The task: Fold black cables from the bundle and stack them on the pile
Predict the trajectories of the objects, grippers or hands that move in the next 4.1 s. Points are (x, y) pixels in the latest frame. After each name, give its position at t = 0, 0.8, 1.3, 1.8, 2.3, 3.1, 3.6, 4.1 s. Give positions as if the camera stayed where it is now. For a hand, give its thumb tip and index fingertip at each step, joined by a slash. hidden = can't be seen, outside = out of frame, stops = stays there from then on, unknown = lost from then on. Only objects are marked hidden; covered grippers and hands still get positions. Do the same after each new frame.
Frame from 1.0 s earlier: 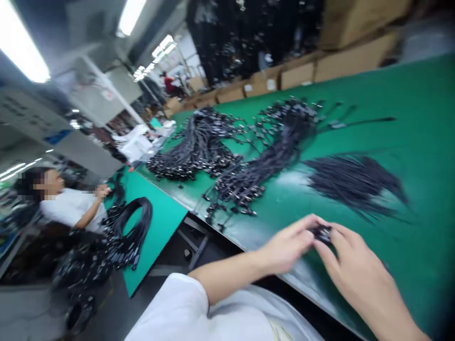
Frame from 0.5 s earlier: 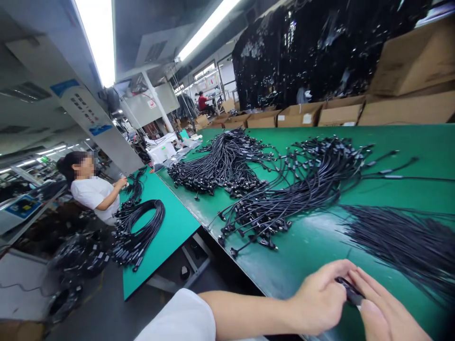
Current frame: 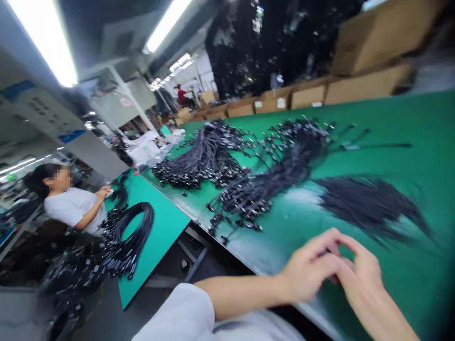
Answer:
black cable: (328, 253) (353, 262) hidden hidden hidden hidden hidden hidden
black cable: hidden hidden hidden hidden (226, 190) (223, 156) (238, 160) (267, 208)
left hand: (344, 255)/(341, 231) (360, 260)/(367, 246) (258, 225)/(255, 207) (218, 194)/(217, 189) (217, 194)/(222, 189) (182, 184)/(183, 188) (177, 177)/(180, 173) (243, 205)/(253, 209)
right hand: (324, 247)/(323, 228) (333, 263)/(342, 260) unknown

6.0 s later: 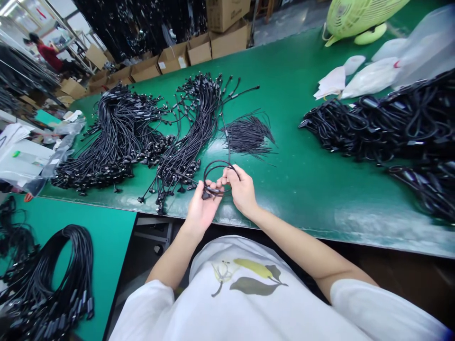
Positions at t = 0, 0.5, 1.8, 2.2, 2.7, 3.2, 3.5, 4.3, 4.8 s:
black cable: (217, 179) (225, 186) (238, 192) (235, 184) (218, 178) (217, 174) (244, 179) (240, 183) (219, 174)
left hand: (204, 180)/(212, 184) (223, 193)/(226, 194) (241, 197)/(248, 202) (238, 188)/(238, 195) (217, 172)/(221, 177) (232, 178)/(230, 182) (252, 195)/(251, 193) (238, 178)/(241, 187) (217, 167)/(223, 173)
right hand: (228, 169)/(225, 177) (225, 173)/(228, 176) (227, 166)/(233, 177) (231, 172)/(237, 163) (222, 191)/(221, 183) (233, 180)/(233, 169) (232, 170)/(232, 165) (239, 171)/(238, 164) (228, 184)/(225, 180)

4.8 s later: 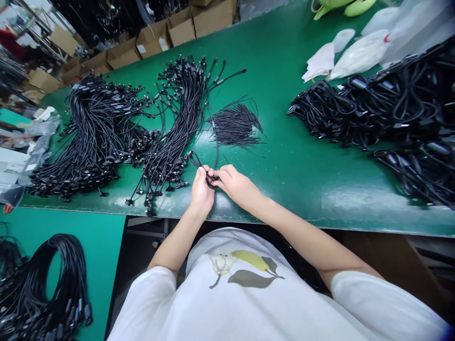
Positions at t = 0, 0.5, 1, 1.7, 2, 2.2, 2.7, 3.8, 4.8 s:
black cable: (205, 171) (215, 172) (235, 197) (225, 182) (233, 179) (233, 177) (232, 188) (230, 182) (224, 198)
black twist tie: hidden hidden hidden (263, 170) (230, 185) (228, 184) hidden (233, 181) (226, 197)
left hand: (203, 164)/(209, 170) (218, 172)/(220, 181) (236, 193)/(244, 200) (226, 184)/(231, 182) (232, 185)/(237, 186) (230, 186)/(235, 178) (232, 191)/(230, 195) unknown
right hand: (215, 181)/(213, 177) (222, 174)/(221, 163) (236, 172)/(236, 179) (260, 169)/(264, 172) (237, 191)/(234, 193) (233, 191)/(231, 191) (232, 195)/(230, 194) (234, 178)/(238, 189) (230, 192)/(234, 201)

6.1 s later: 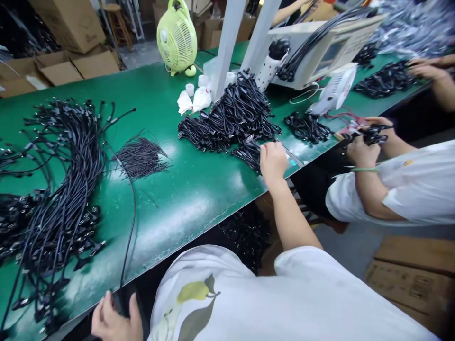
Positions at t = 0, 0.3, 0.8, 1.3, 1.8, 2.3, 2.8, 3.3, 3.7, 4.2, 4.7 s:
black cable: (134, 204) (131, 207) (115, 195) (96, 181) (138, 221) (132, 209) (148, 226) (135, 235) (128, 225) (139, 240) (135, 233)
left hand: (133, 293)/(110, 286) (116, 302)/(116, 291) (56, 337)/(75, 327) outside (112, 256)/(132, 248) (75, 257)/(94, 254) (59, 270)/(72, 278) (118, 259)/(127, 238) (86, 288)/(105, 276) (134, 255)/(150, 243) (115, 246)/(136, 251)
right hand: (260, 146)/(259, 149) (246, 155)/(247, 146) (131, 126)/(134, 127) (159, 135)/(161, 133) (141, 201)/(148, 195) (170, 182)/(168, 180) (173, 177)/(176, 175) (146, 183)/(149, 186) (172, 166)/(172, 167) (141, 248)/(149, 247) (135, 212)/(142, 222)

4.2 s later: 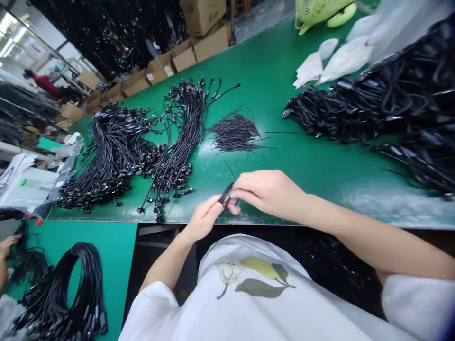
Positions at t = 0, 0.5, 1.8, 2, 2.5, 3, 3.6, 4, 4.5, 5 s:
black cable: (226, 194) (222, 189) (235, 201) (236, 204) (220, 193) (231, 187) (228, 207) (233, 197) (230, 180) (230, 191)
black twist tie: hidden hidden hidden hidden (269, 148) (229, 190) (230, 186) (231, 183) (232, 179) (231, 193)
left hand: (223, 202)/(233, 201) (209, 190)/(220, 202) (236, 195)/(242, 205) (237, 199)/(244, 211) (219, 194)/(222, 202) (232, 189)/(237, 186) (234, 203)/(231, 210) (235, 195)/(233, 205) (227, 196)/(236, 197) (227, 200)/(230, 203)
right hand: (233, 198)/(236, 202) (233, 170)/(233, 182) (228, 164)/(231, 170) (228, 165)/(232, 176) (276, 149)/(279, 149) (242, 194)/(239, 194) (235, 207)/(238, 207) (233, 201)/(239, 209) (231, 176)/(237, 186) (233, 187)/(238, 193)

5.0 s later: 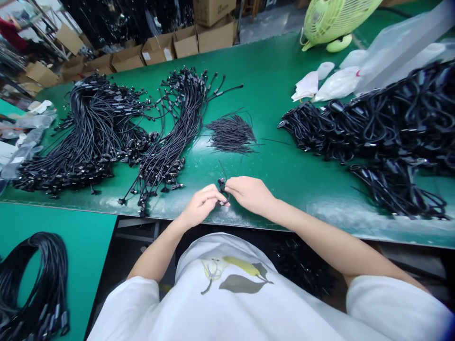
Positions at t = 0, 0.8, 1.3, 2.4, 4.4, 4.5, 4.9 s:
black cable: (223, 191) (212, 186) (211, 182) (219, 186) (421, 185) (421, 185) hidden
black twist tie: (224, 193) (217, 188) (216, 185) hidden hidden hidden hidden
left hand: (221, 201)/(224, 204) (220, 186)/(220, 182) (216, 177)/(217, 179) (227, 192)/(223, 165) unknown
right hand: (226, 187)/(229, 194) (219, 193)/(222, 190) (218, 197)/(218, 183) (227, 191)/(219, 179) outside outside (251, 155)/(251, 151)

